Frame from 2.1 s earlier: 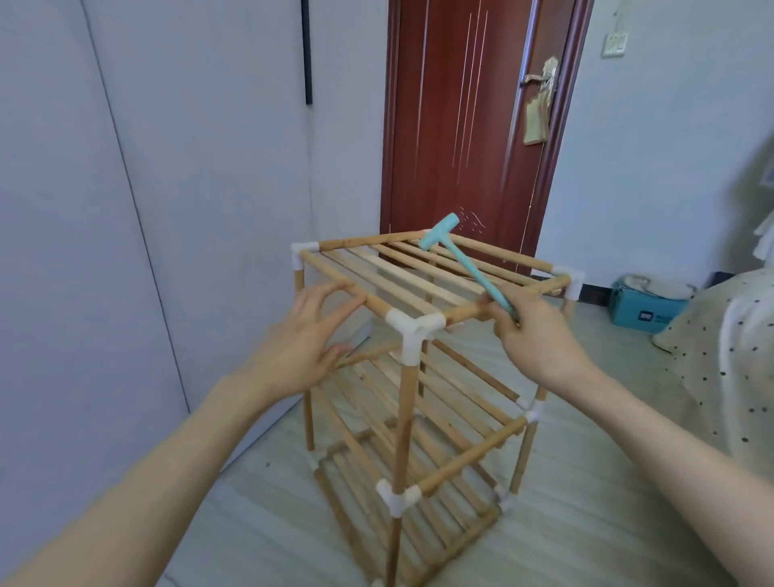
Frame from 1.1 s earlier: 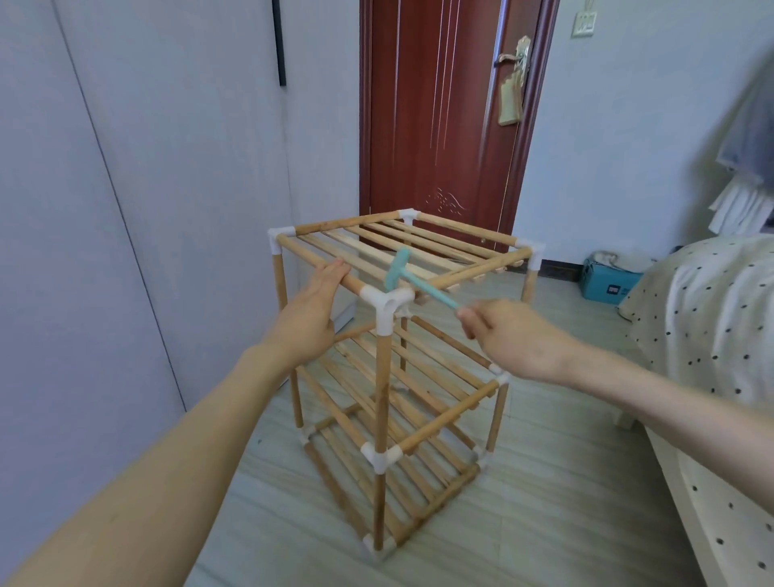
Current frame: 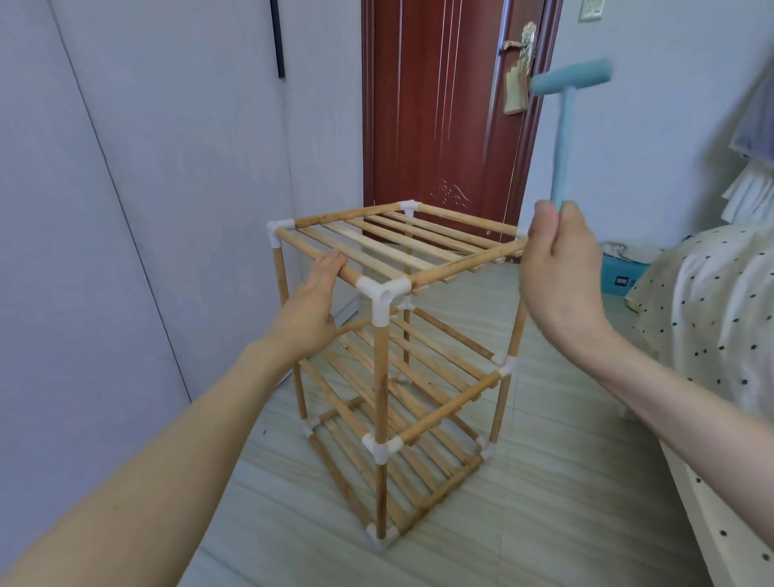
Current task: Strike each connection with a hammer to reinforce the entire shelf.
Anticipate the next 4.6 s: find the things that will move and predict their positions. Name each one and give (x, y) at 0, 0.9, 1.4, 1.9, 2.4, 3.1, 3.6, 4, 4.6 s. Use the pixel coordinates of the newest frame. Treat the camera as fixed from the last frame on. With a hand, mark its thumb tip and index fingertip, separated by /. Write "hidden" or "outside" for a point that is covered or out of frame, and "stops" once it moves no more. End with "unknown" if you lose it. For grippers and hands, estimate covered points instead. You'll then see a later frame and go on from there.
small teal hammer: (565, 131) (518, 174) (419, 211) (513, 221) (480, 210) (430, 160) (421, 200) (406, 206) (414, 203)
left hand: (319, 314)/(341, 253) (325, 314)/(344, 251) (356, 283)/(348, 269) (462, 287)/(457, 276) (315, 314)/(312, 254) (335, 319)/(329, 253) (308, 310)/(327, 252) (288, 311)/(324, 252) (286, 309)/(322, 253)
right hand: (504, 221)/(500, 252) (491, 263)/(489, 277) (429, 257)/(414, 270) (517, 253)/(506, 278) (496, 241)/(490, 252) (434, 215)/(431, 248) (417, 256)/(419, 287) (429, 247)/(428, 283) (431, 263)/(425, 277)

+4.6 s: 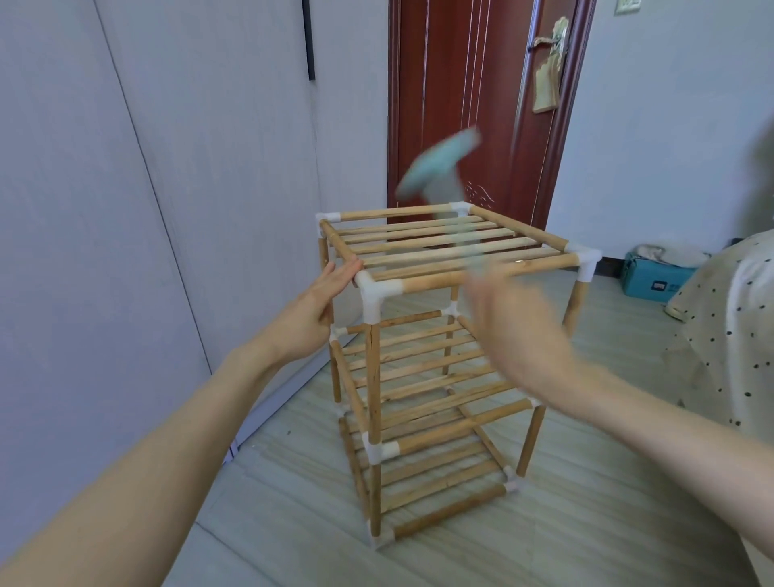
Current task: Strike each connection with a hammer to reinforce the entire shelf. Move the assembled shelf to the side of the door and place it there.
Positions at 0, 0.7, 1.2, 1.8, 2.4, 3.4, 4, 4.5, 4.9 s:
small teal hammer: (451, 202) (249, 579) outside outside outside outside hidden hidden hidden
three-tier wooden slatted shelf: (429, 363) (449, 385) (449, 385) (449, 385) (449, 385) (429, 245) (463, 213) (465, 198) (461, 187)
left hand: (316, 310)/(354, 254) outside outside outside (215, 381)/(229, 382) (340, 230)/(332, 250) (387, 199)/(381, 213) (408, 186)/(407, 195) (413, 177)/(409, 184)
right hand: (470, 264)/(463, 279) outside outside outside (384, 338)/(386, 342) (500, 227)/(504, 240) (516, 202)/(512, 210) (510, 189)/(506, 195) (493, 178)/(490, 183)

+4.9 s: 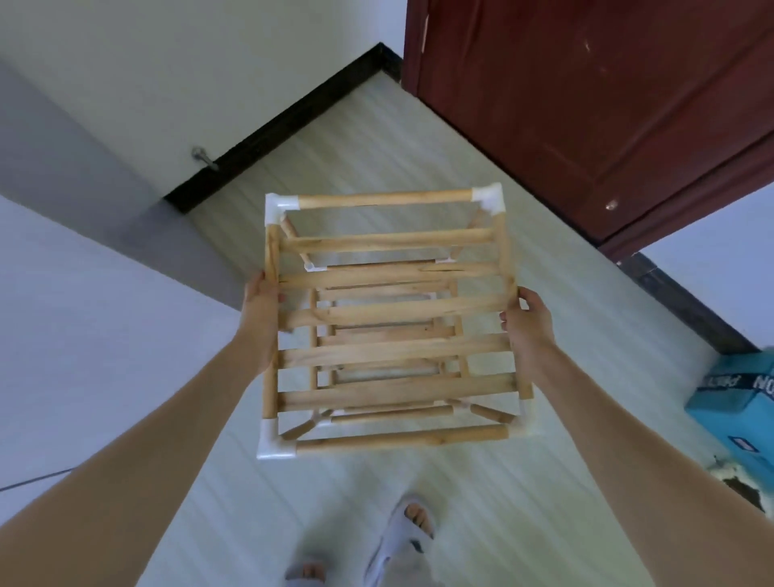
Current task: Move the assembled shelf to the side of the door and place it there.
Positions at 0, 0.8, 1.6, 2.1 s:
three-tier wooden slatted shelf: (393, 327) (409, 80) outside outside
left hand: (269, 281)/(275, 270) (308, 49)/(308, 50) outside outside
right hand: (513, 294)/(507, 284) (495, 36)/(486, 43) outside outside

